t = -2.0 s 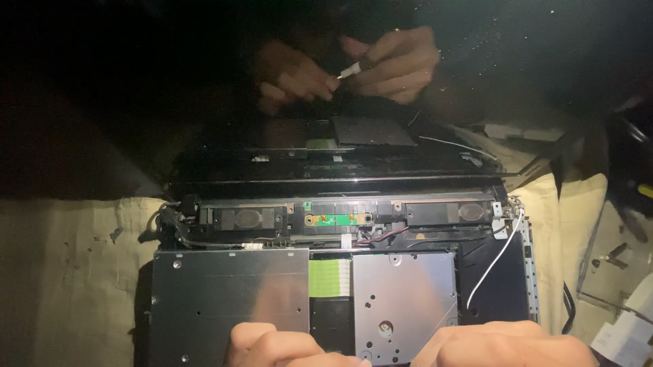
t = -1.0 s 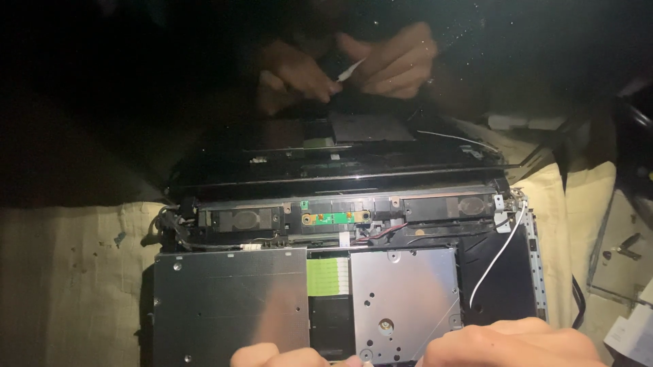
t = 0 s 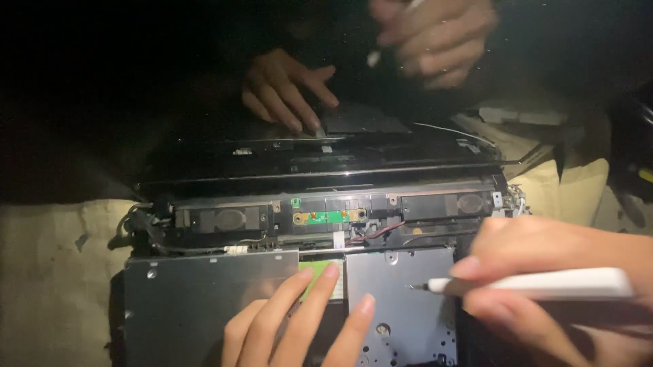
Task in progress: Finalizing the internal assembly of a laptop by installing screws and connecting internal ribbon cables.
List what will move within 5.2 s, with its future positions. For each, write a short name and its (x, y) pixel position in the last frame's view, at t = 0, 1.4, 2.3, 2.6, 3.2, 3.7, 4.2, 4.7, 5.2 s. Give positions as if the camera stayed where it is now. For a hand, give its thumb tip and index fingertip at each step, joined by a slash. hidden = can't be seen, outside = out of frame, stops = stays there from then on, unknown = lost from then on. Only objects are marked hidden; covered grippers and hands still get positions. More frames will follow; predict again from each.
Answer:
small white screwdriver: (531, 284) (452, 273) (434, 278) (441, 280) (451, 281) (435, 278) (436, 273) (450, 271) (454, 278)
tiny metal screw: (410, 287) (389, 255) (392, 264) (395, 266) (389, 267) (387, 266) (392, 264) (387, 261) (392, 269)
left hand: (353, 324)/(372, 300) (364, 305)/(349, 278) (358, 315)/(367, 295) (364, 324)/(367, 296) (359, 327)/(365, 298) outside/(364, 298) (377, 364)/(364, 296) stops
right hand: (483, 299)/(467, 274) (397, 253)/(413, 258) (440, 286)/(442, 285) (422, 325)/(467, 313) (435, 298)/(430, 232) (432, 321)/(408, 247) (438, 299)/(409, 236) (435, 275)/(417, 228) (444, 277)/(431, 222)

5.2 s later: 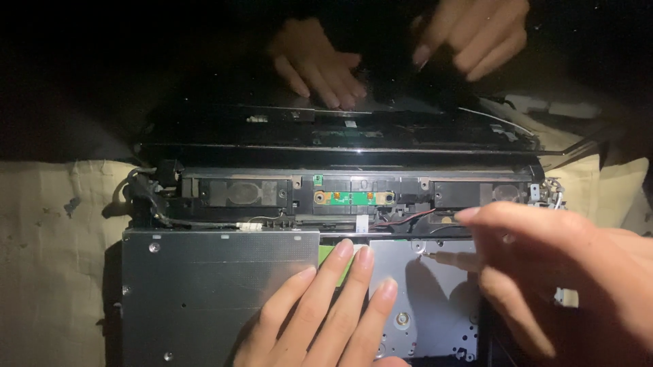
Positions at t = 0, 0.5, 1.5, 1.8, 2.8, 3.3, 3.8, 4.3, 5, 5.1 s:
small white screwdriver: (495, 268) (515, 258) (499, 294) (474, 324) (466, 341) (459, 343) (452, 348) (430, 349) (594, 346) (611, 309)
tiny metal screw: (421, 253) (416, 253) (413, 293) (387, 332) (378, 346) (378, 345) (382, 353) (411, 322) (451, 281) (457, 275)
left hand: (407, 356)/(387, 278) (372, 302)/(392, 287) (383, 314)/(385, 287) (367, 337)/(372, 326) (378, 349)/(380, 343) (373, 353)/(382, 345) (376, 354)/(387, 350) (375, 353)/(385, 349) (379, 311)/(394, 297) (387, 307)/(406, 285)
right hand: (480, 266)/(475, 203) (487, 237)/(485, 202) (508, 280)/(508, 237) (482, 306)/(473, 283) (469, 326)/(464, 295) (460, 328)/(459, 300) (470, 345)/(450, 304) (446, 347)/(448, 310) (596, 356)/(589, 328) (554, 316)/(545, 293)

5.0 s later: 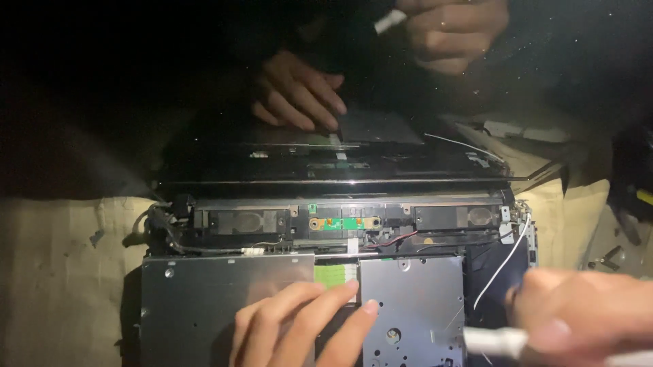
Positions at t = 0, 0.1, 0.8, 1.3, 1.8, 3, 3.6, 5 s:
small white screwdriver: (541, 347) (555, 315) (492, 298) (483, 309) (456, 292) (458, 267) (475, 272) (546, 291)
silver metal cover plate: (412, 316) (412, 316) (412, 316) (412, 316) (412, 316) (412, 316) (412, 316) (417, 345)
tiny metal screw: (425, 294) (430, 289) (411, 276) (409, 274) (409, 275) (428, 259) (421, 258) (449, 291)
left hand: (365, 325)/(377, 311) (372, 321)/(387, 300) (374, 308)/(390, 292) (374, 306)/(389, 287) (384, 306)/(379, 295) (368, 344)/(368, 290) (377, 354)/(369, 287) (383, 333)/(399, 315)
right hand: (544, 356)/(534, 331) (511, 323)/(502, 302) (448, 290)/(457, 296) (426, 295)/(451, 294) (423, 304)/(469, 325) (476, 292)/(459, 285) (450, 295)/(454, 267) (511, 299)/(527, 279)

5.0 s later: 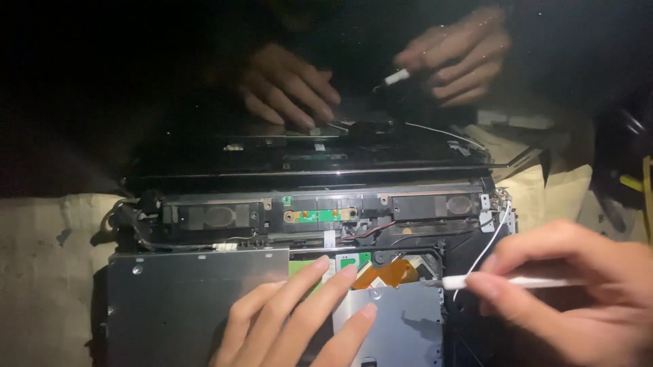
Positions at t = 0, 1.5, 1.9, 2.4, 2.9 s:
small white screwdriver: (515, 282) (394, 357) (383, 358) (401, 356) (459, 331)
silver metal cover plate: (391, 336) (377, 334) (377, 334) (377, 334) (378, 343)
tiny metal screw: (423, 283) hidden hidden hidden (366, 340)
left hand: (357, 326)/(372, 307) (342, 360)/(352, 356) (343, 358)/(351, 356) (339, 353)/(348, 359) (332, 346)/(337, 324)
right hand: (482, 291)/(498, 271) (421, 357)/(425, 354) outside/(404, 351) outside/(398, 345) (434, 360)/(447, 313)

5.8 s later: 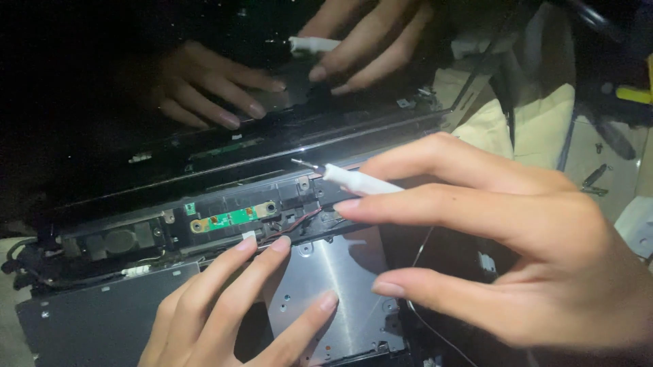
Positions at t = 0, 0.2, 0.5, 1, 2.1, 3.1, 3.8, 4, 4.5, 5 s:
small white screwdriver: hidden hidden hidden (363, 189) (372, 194) (373, 200) (368, 200) (369, 198) (371, 199) (376, 206)
silver metal cover plate: (332, 296) (332, 296) (340, 304) (337, 311) (340, 312) (333, 320) (332, 318) (332, 318) (334, 319) (337, 320)
tiny metal screw: hidden hidden hidden (307, 163) (330, 159) (332, 162) (326, 164) (328, 162) (329, 161) (333, 168)
left hand: (322, 343)/(338, 298) (323, 340)/(337, 293) (306, 336)/(326, 287) (299, 338)/(335, 307) (289, 327)/(299, 292) (284, 336)/(290, 306) (287, 328)/(291, 297) (282, 332)/(285, 295) (284, 333)/(286, 294) (282, 334)/(300, 294)

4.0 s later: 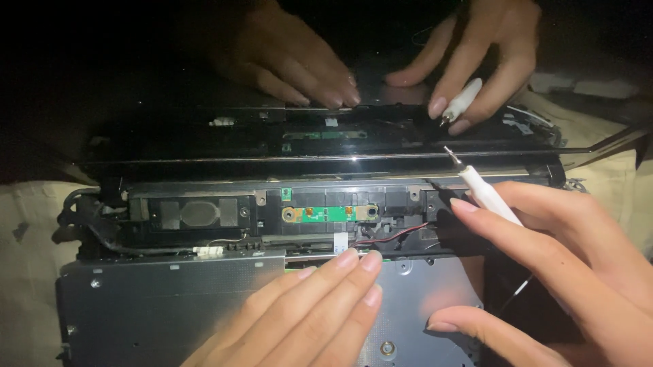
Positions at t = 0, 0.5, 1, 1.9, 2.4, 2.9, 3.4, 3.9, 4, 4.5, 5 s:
small white screwdriver: (493, 200) (499, 201) (502, 210) (531, 243) (555, 257) (581, 344) (533, 292) (525, 266) (511, 266) (512, 275) (496, 295)
tiny metal screw: (447, 149) (451, 148) (452, 156) (491, 193) (476, 230) (450, 289) (421, 307) (410, 277) (405, 274) (408, 278) (406, 259)
left hand: (363, 326)/(380, 288) (367, 328)/(383, 288) (360, 328)/(396, 290) unknown
right hand: (434, 330)/(456, 210) (438, 331)/(463, 210) (441, 334)/(466, 217) (498, 251)/(480, 212) (534, 284)/(518, 251) outside/(513, 299) (515, 319)/(503, 276) (491, 285)/(486, 247) (478, 280)/(479, 245) (469, 288)/(470, 258) (439, 298)/(460, 256)

